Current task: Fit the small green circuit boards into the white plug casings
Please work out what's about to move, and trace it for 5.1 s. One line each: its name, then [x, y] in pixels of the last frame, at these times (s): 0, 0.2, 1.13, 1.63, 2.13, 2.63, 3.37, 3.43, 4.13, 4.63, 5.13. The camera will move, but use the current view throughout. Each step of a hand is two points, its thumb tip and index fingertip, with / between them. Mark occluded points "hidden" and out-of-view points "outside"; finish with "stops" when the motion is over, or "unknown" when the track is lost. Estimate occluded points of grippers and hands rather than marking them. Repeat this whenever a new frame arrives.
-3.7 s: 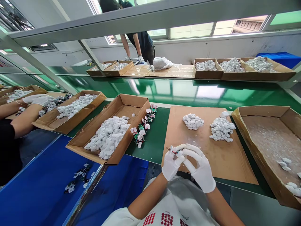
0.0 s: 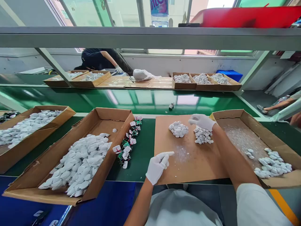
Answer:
green circuit board with wired white plug parts: hidden hidden hidden hidden [149, 157] [158, 164] [171, 162] [174, 162] [172, 161] [172, 163] [175, 163]
green circuit board with wired white plug parts: hidden hidden hidden hidden [154, 151] [162, 153] stops
left hand: [169, 155]/[172, 153] [169, 155]/[173, 153] [168, 156]/[174, 154] [130, 152]/[122, 142] [150, 157]/[155, 154] [154, 160]/[153, 147] [168, 162]/[171, 152] [172, 162]/[174, 152] [172, 160]/[174, 153] [173, 161]/[172, 154] [176, 165]/[174, 155]
right hand: [189, 120]/[190, 120] [205, 129]/[202, 125] [208, 131]/[206, 128] [204, 155]/[202, 152] [201, 157]/[200, 150] [203, 155]/[202, 149] [182, 164]/[180, 160] [180, 162]/[176, 160] [174, 159]/[175, 157] [172, 159]/[175, 158] [179, 162]/[175, 161]

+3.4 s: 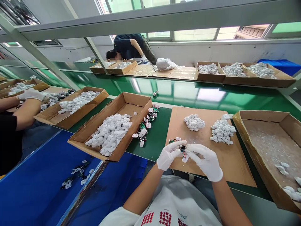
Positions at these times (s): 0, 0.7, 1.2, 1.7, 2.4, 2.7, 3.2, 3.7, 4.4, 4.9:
left hand: [182, 150]/[186, 143] [182, 149]/[185, 143] [182, 150]/[183, 144] [185, 154]/[185, 145] [181, 148]/[183, 143] [177, 146]/[179, 136] [180, 147]/[182, 139] [181, 150]/[182, 140] [177, 145]/[182, 141] [175, 144]/[183, 138]
right hand: [190, 153]/[186, 150] [184, 148]/[185, 147] [182, 148]/[185, 148] [189, 152]/[185, 151] [183, 153]/[185, 147] [180, 152]/[181, 146] [181, 151]/[181, 145] [181, 150]/[181, 146] [182, 152]/[177, 144] [185, 153]/[184, 145]

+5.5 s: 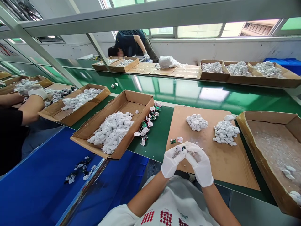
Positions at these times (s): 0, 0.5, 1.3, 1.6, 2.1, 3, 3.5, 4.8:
left hand: [186, 153]/[186, 145] [186, 157]/[185, 146] [183, 148]/[187, 152] [182, 146]/[188, 152] [182, 150]/[189, 153] [184, 150]/[189, 153] [187, 156]/[188, 162] [185, 153]/[185, 144]

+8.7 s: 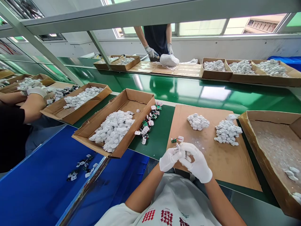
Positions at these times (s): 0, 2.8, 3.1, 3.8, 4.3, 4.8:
green circuit board with wired white plug parts: [180, 149] [176, 94] stops
green circuit board with wired white plug parts: [176, 140] [176, 140] [176, 140] [179, 145] [174, 146] [181, 144]
white plug casing: hidden hidden hidden [217, 158] [201, 150] hidden
left hand: [182, 152]/[187, 156] [173, 140]/[180, 141] [154, 138]/[161, 136] [174, 143]/[180, 140] [174, 149]/[174, 137] [181, 145]/[183, 137]
right hand: [181, 156]/[179, 148] [218, 140]/[215, 138] unknown

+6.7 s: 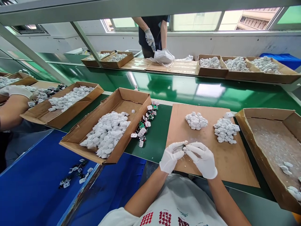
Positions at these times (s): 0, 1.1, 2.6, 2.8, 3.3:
green circuit board with wired white plug parts: [184, 148] [185, 149] [179, 157] [176, 152] [179, 149]
left hand: [184, 151]/[185, 142] [181, 149]/[183, 138] [181, 148]/[187, 147] [185, 156]/[185, 138] [180, 151]/[187, 152]
right hand: [189, 150]/[185, 147] [185, 154]/[186, 150] [181, 153]/[178, 149] [182, 157]/[177, 151] [184, 155]/[183, 149]

